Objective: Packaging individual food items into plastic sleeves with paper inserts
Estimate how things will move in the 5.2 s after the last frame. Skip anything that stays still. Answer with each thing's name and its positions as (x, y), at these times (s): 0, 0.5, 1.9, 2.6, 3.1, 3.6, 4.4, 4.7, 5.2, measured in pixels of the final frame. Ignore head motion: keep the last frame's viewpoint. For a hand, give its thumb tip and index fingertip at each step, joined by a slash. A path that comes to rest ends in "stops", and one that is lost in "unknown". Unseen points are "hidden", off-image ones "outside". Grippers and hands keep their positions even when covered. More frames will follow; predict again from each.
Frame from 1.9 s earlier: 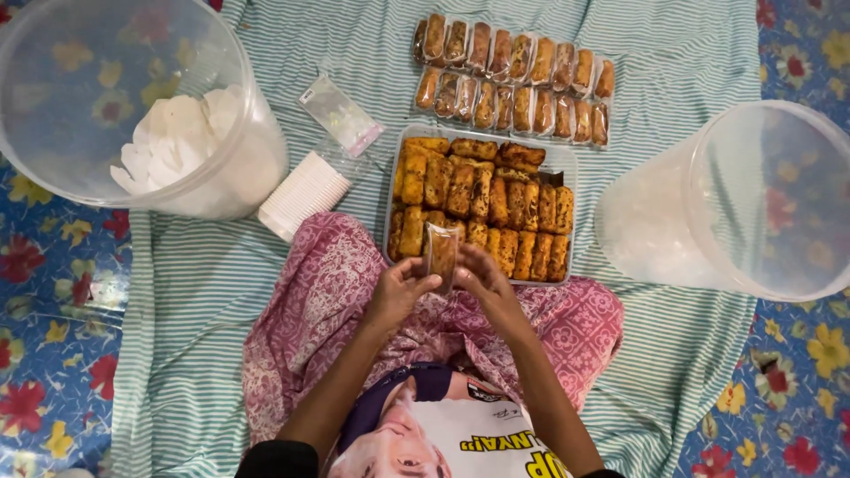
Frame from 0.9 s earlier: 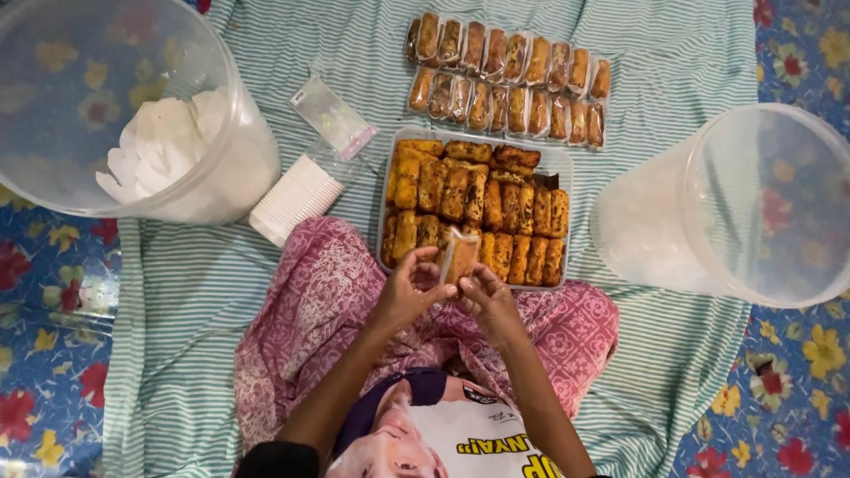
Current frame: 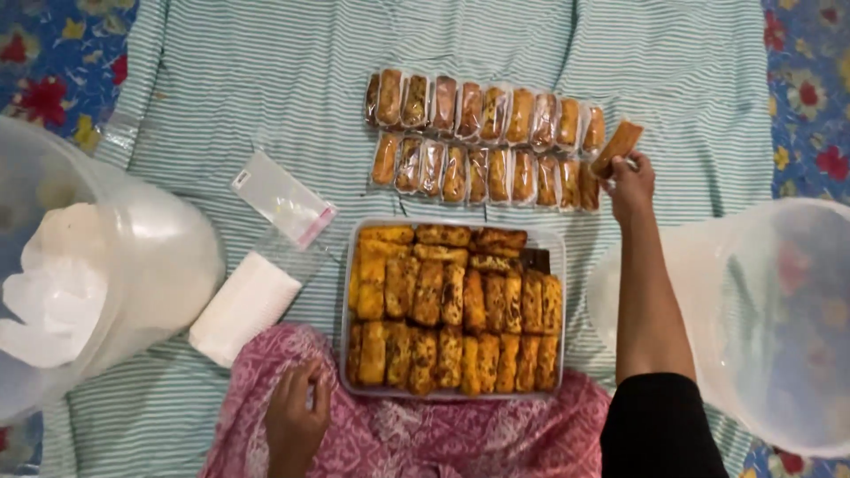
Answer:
plastic-wrapped golden pastry: (618, 147) (597, 132) (591, 138) stops
left hand: (319, 376)/(318, 360) (322, 367)/(323, 353) (349, 352)/(336, 349) (348, 377)/(340, 345) (292, 337)/(296, 334) (295, 236)/(301, 228) (45, 249)/(49, 250) (87, 224)/(83, 244) (179, 234)/(166, 230)
right hand: (615, 158)/(625, 153) (601, 135)/(612, 133) (594, 262)/(598, 251) (549, 412)/(569, 393) (546, 412)/(566, 394) (545, 417)/(566, 397) (544, 411)/(562, 392) stops

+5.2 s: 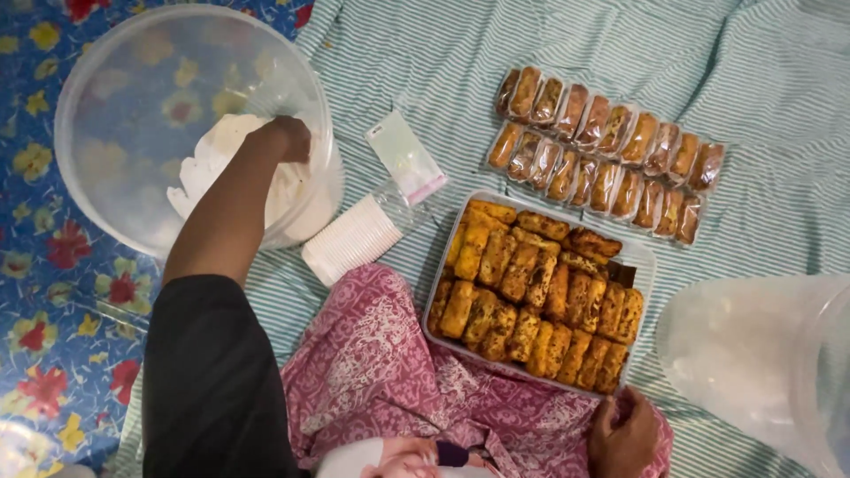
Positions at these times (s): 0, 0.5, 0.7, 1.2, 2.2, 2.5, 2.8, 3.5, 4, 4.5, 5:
white oval paper liner: hidden hidden hidden (261, 112) (497, 360) (499, 374) (496, 355) (484, 357) (445, 330) (430, 316) (434, 315)
left hand: (307, 159)/(295, 153) (315, 162)/(326, 156) (314, 169)/(320, 166) (239, 81)/(235, 81) (471, 379)/(458, 356) (478, 387)/(471, 357) (475, 363)/(469, 354) (462, 356)/(467, 350) (438, 337)/(437, 313) (397, 296)/(426, 284) (414, 295)/(437, 286)
right hand: (609, 401)/(627, 388) (611, 401)/(627, 389) (610, 402)/(624, 390) (609, 400)/(623, 389) (518, 355)/(503, 357) (519, 365)/(504, 369) (494, 378)/(503, 358) (488, 382)/(499, 360) (488, 345)/(500, 326) (476, 253)/(485, 248) (599, 249)/(604, 234)

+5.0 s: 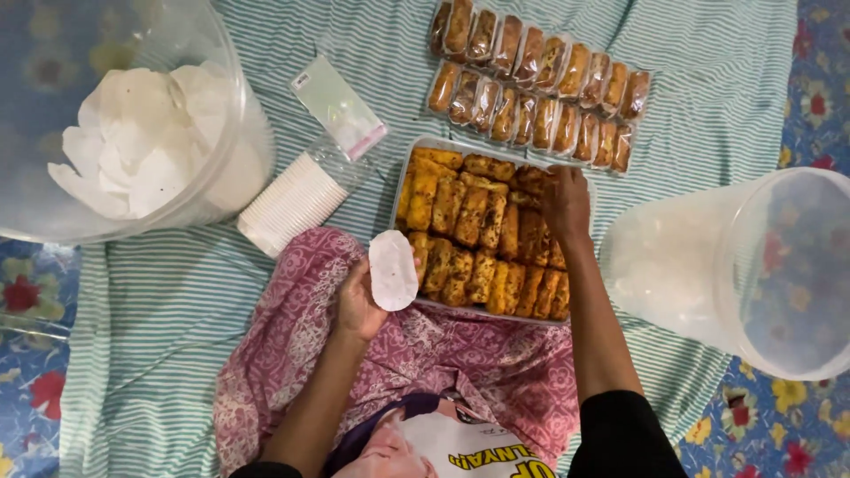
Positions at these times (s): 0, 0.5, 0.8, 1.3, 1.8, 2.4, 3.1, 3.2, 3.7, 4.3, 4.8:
white oval paper liner: (393, 270) (389, 267) (387, 267) (386, 266) (386, 268) (402, 262) (472, 270) (472, 274) (472, 285) (473, 289) (462, 283)
dark browned pastry roll: (537, 178) (535, 180) (535, 182) (533, 184) (538, 189) (548, 187) (494, 279) (491, 286) (473, 300) (473, 300) (462, 290)
left hand: (370, 252)/(392, 240) (364, 249)/(388, 236) (361, 251)/(386, 235) (358, 250)/(386, 236) (358, 253)/(387, 238) (379, 243)/(400, 226) (460, 255)/(470, 236) (456, 261)/(465, 240) (452, 278)/(469, 262) (458, 279)/(471, 266) (446, 272)/(459, 261)
right hand: (547, 186)/(550, 170) (542, 199)/(544, 173) (541, 196)/(539, 176) (539, 198)/(542, 186) (543, 200)/(544, 188) (551, 194)/(556, 184) (501, 279)/(510, 269) (498, 282)/(504, 271) (488, 296)/(501, 278) (473, 305)/(493, 285) (490, 313)/(503, 296)

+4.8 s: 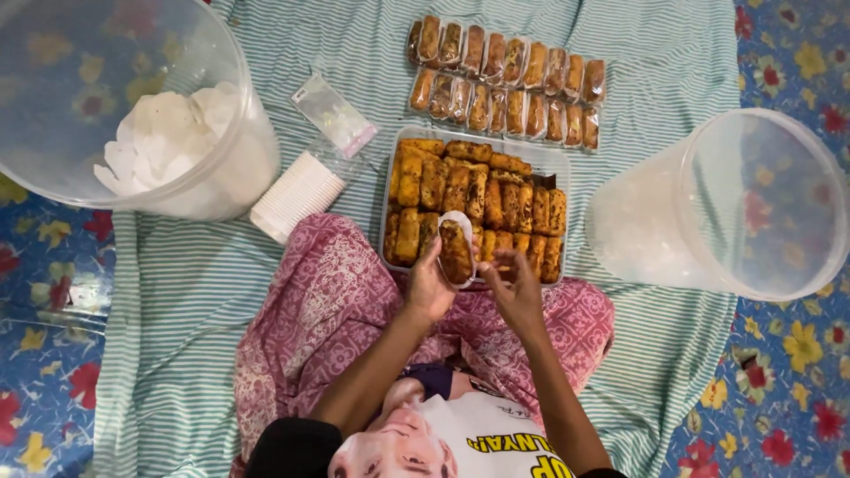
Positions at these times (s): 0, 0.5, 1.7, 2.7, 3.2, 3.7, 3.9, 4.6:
white oval paper liner: (456, 247) (462, 246) (479, 262) (474, 266) (480, 268) (478, 272) (477, 270) (475, 240)
dark browned pastry roll: (456, 251) (459, 249) (472, 265) (468, 266) (471, 268) (470, 273) (469, 270) (466, 241)
left hand: (440, 237)/(452, 229) (442, 234)/(459, 231) (480, 299)/(465, 244) (470, 292)/(455, 242) (464, 290)/(460, 255) (467, 294)/(464, 255) (467, 290)/(464, 253) (461, 262)/(453, 230)
right hand: (482, 267)/(494, 253) (469, 273)/(483, 262) (490, 247)/(473, 242) (495, 255)/(479, 247) (464, 286)/(487, 235) (477, 291)/(487, 254) (491, 284)/(499, 248) (677, 222)/(671, 209)

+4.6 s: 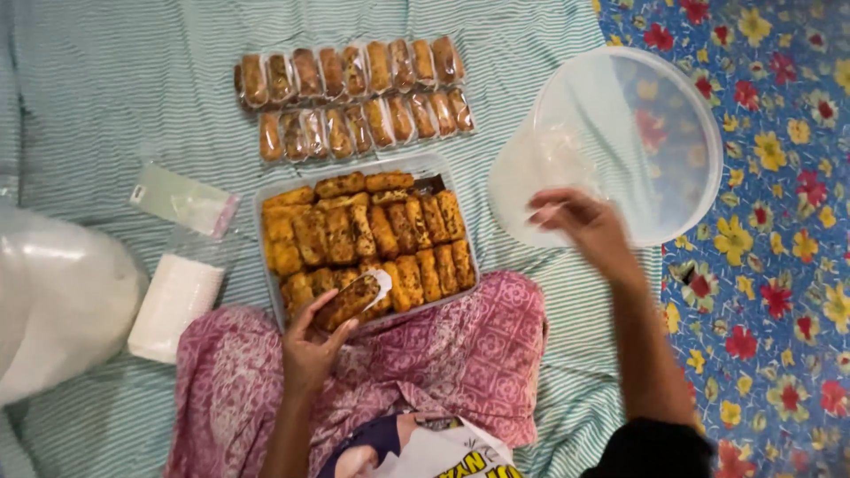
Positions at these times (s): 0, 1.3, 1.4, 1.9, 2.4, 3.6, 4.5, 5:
white oval paper liner: (356, 297) (371, 285) (373, 291) (341, 325) (283, 314) (335, 262) stops
dark browned pastry roll: (347, 303) (362, 289) (364, 295) (332, 333) (275, 322) (325, 264) stops
clear plastic sleeve: hidden (596, 177) (600, 176) (632, 161) (416, 291) (371, 352) (356, 330) (360, 315)
left hand: (356, 320)/(335, 291) (369, 309)/(352, 277) (371, 315)/(352, 282) (340, 349)/(319, 319) (292, 331)/(263, 312) (372, 290)/(370, 280) (327, 281)/(326, 278) (342, 289)/(322, 261)
right hand: (540, 210)/(533, 196) (613, 159)/(629, 158) (620, 160)/(635, 163) (693, 161)/(713, 156) (457, 300)/(465, 281) (405, 323)/(407, 270) (395, 283)/(401, 276) (401, 279)/(404, 274)

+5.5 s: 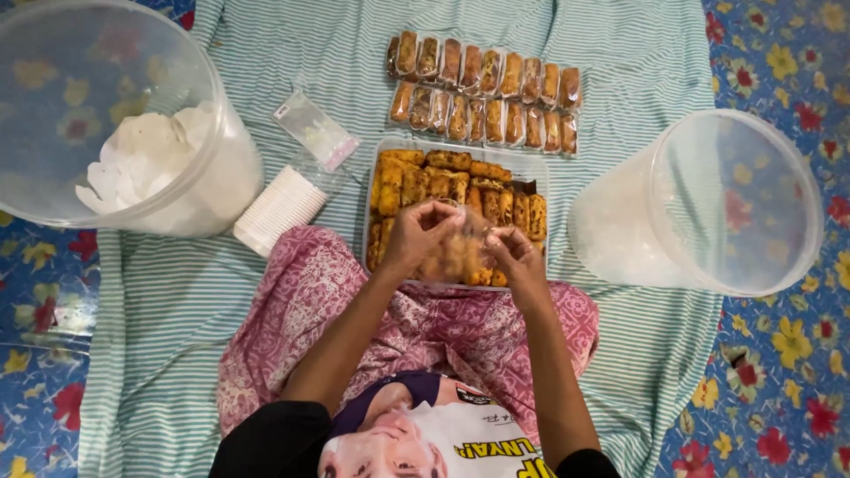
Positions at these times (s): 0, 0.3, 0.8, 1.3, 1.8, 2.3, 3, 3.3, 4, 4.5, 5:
clear plastic sleeve: (460, 248) (455, 253) (456, 270) (458, 272) (458, 204) (503, 240) (503, 237) (500, 236) (490, 241) stops
left hand: (459, 222)/(457, 212) (457, 223)/(454, 221) (472, 245)/(472, 240) (471, 250)/(470, 244) (421, 222)/(419, 213) (480, 285)/(477, 269) (457, 258)/(454, 249) (454, 250)/(449, 255) (447, 251)/(445, 254) (453, 267)/(441, 259) (445, 259)/(446, 256)
right hand: (491, 240)/(491, 236) (485, 246)/(487, 236) (486, 239)/(483, 234) (485, 244)/(482, 244) (537, 233)/(540, 225) (528, 242)/(501, 225) (519, 235)/(500, 207) (513, 235)/(493, 209) (502, 233)/(479, 211) (491, 236)/(473, 213) (514, 234)/(491, 214)

